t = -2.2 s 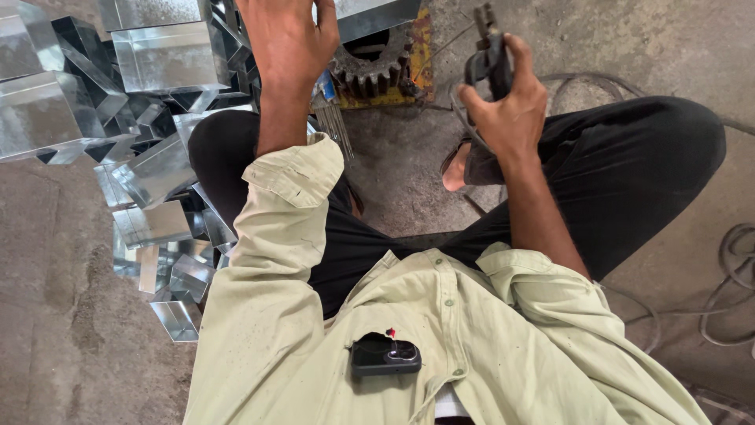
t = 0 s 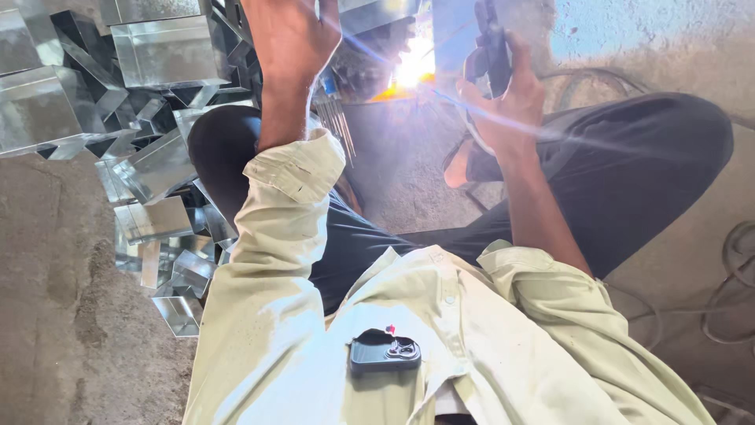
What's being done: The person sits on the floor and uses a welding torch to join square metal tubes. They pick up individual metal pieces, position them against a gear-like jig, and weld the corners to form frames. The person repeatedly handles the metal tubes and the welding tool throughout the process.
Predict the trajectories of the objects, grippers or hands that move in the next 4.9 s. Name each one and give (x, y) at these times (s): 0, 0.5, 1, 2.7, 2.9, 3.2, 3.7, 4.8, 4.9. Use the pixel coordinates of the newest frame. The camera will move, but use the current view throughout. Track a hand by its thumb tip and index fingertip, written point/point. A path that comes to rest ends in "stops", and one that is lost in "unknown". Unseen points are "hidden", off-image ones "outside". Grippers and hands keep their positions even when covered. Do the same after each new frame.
black welding electrode holder with rod: (491, 54) (493, 52) (543, 47) (487, 62) (550, 56) (633, 67) (586, 72) (562, 82) (569, 83)
galvanized sheet metal box: hidden hidden hidden hidden (371, 17) outside outside stops
right hand: (463, 82)/(505, 32) (467, 79)/(501, 33) (518, 58)/(552, 42) (467, 89)/(483, 54) (520, 75)/(567, 40) (575, 99)/(671, 58) (521, 106)/(619, 58) (519, 111)/(582, 52) (517, 110)/(602, 48)

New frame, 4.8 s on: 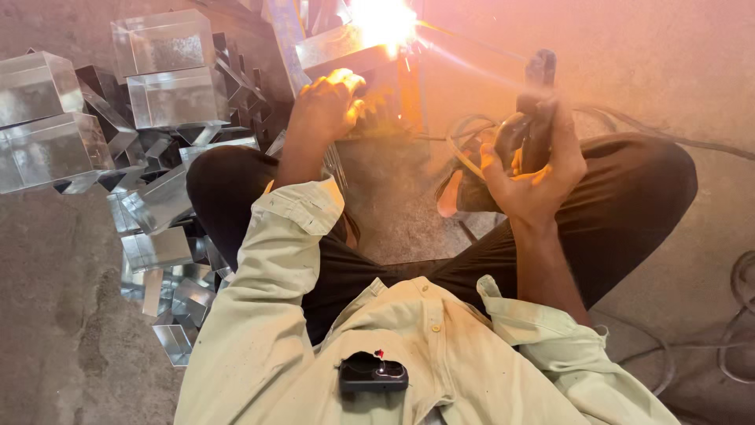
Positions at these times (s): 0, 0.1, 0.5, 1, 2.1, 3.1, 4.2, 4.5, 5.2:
black welding electrode holder with rod: (530, 118) (533, 120) (528, 119) (532, 116) (567, 116) (539, 121) (513, 139) (515, 140) (509, 136)
galvanized sheet metal box: (347, 51) (348, 49) (349, 50) (346, 54) (357, 55) (331, 48) (343, 37) stops
left hand: (358, 104)/(358, 83) (356, 105)/(354, 84) (357, 106)/(356, 84) (359, 104)/(358, 85) (331, 73)/(360, 34) (333, 66)/(333, 27) (315, 38)/(305, 15) (316, 38)/(312, 24) (316, 37)/(313, 24)
right hand: (493, 145)/(546, 92) (490, 144)/(557, 89) (490, 145)/(552, 91) (498, 135)/(529, 102) (515, 136)/(596, 96) (492, 140)/(555, 101) (475, 161)/(509, 139) (482, 161)/(526, 133) (474, 159)/(512, 139)

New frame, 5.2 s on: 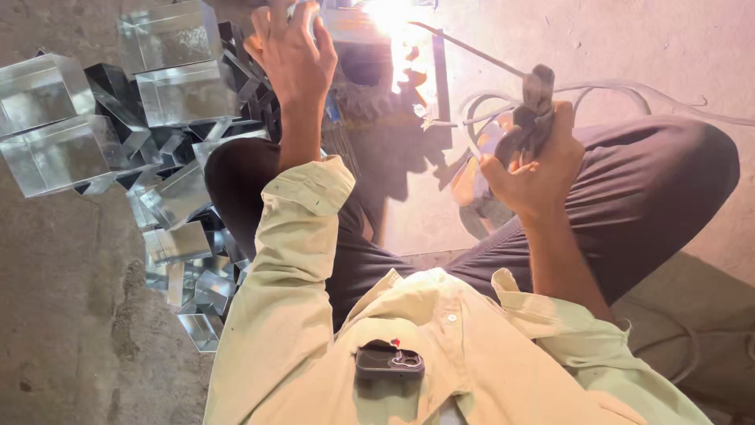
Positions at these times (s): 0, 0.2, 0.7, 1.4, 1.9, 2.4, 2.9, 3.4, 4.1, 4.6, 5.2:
black welding electrode holder with rod: (526, 123) (525, 123) (567, 118) (575, 120) (561, 120) (551, 127) (543, 135) (531, 138) (539, 136) (543, 133) (543, 127)
galvanized sheet metal box: (344, 25) (345, 25) (350, 32) (360, 49) (347, 31) (360, 3) (356, 6) (356, 8) (357, 6) (356, 0) (358, 6)
left hand: (318, 21)/(314, 7) (318, 21)/(312, 4) (337, 42)/outside (371, 50)/(344, 9) (339, 46)/(345, 35) (353, 45)/(357, 13) (359, 85)/(361, 77) (362, 61)/(352, 46) (337, 19)/(324, 9) (335, 21)/(321, 5) (311, 7)/(305, 21)
right hand: (488, 148)/(530, 127) (485, 151)/(524, 126) (512, 140)/(564, 115) (522, 142)/(576, 113) (514, 144)/(561, 121) (502, 149)/(555, 117) (503, 155)/(552, 119) (496, 159)/(538, 123) (502, 158)/(546, 122) (502, 162)/(548, 125) (501, 151)/(546, 117)

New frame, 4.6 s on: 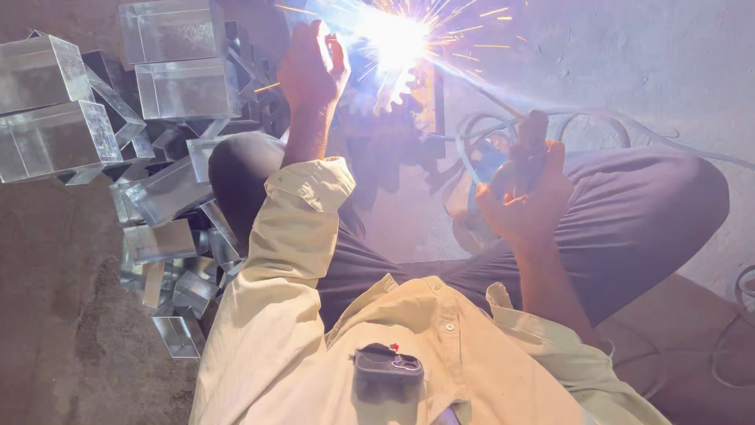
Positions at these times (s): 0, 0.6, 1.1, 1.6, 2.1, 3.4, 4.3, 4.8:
black welding electrode holder with rod: (523, 159) (522, 153) (518, 153) (555, 149) (551, 156) (523, 140) stops
galvanized sheet metal box: (352, 24) (354, 29) (353, 31) (355, 32) (355, 29) (350, 41) (360, 43) (360, 43)
left hand: (330, 41)/(318, 25) (308, 26)/(302, 39) (314, 25)/(305, 38) (319, 18)/(325, 35) (362, 30)/(352, 17) (356, 59)/(353, 9) (300, 25)/(294, 8) (303, 27)/(295, 10)
right hand: (484, 184)/(527, 152) (484, 174)/(526, 145) (484, 181)/(497, 168) (503, 168)/(556, 141) (502, 171)/(550, 155) (489, 159)/(526, 131) (492, 155)/(523, 136) (488, 153)/(521, 138)

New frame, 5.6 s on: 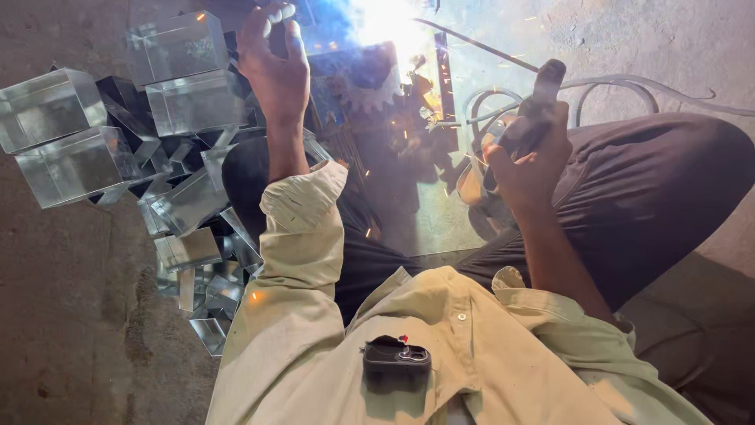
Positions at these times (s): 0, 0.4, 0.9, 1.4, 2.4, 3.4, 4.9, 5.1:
black welding electrode holder with rod: (531, 116) (568, 110) (563, 110) (568, 111) (572, 110) (507, 104) (520, 119) (508, 132)
galvanized sheet metal box: hidden hidden hidden hidden hidden (261, 232) (341, 48) (338, 41)
left hand: (291, 25)/(286, 9) (302, 24)/(291, 5) (342, 62)/(341, 15) (350, 79)/(356, 63) unknown
right hand: (493, 144)/(525, 121) (514, 136)/(563, 102) (511, 136)/(559, 101) (514, 135)/(563, 99) (521, 135)/(566, 103) (491, 101)/(512, 79) (476, 135)/(542, 94) (466, 143)/(519, 116)

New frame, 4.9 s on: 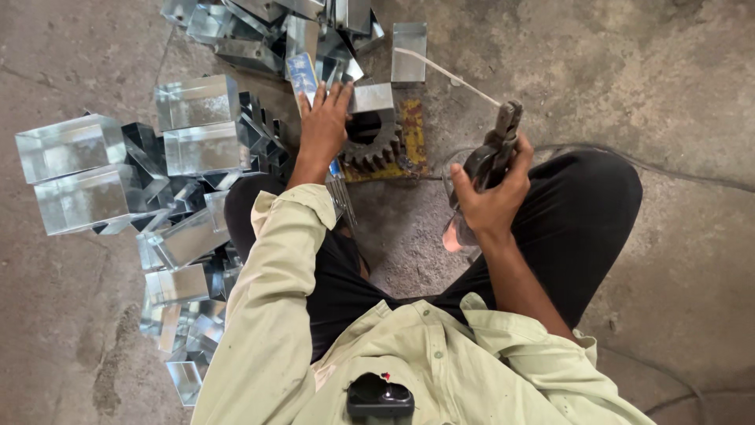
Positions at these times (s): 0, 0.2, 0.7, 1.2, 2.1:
left hand: (344, 115)/(347, 82) (341, 111)/(344, 80) (327, 110)/(330, 75) (308, 103)/(312, 79) (311, 104)/(315, 83)
right hand: (457, 163)/(508, 132) (449, 170)/(491, 148) stops

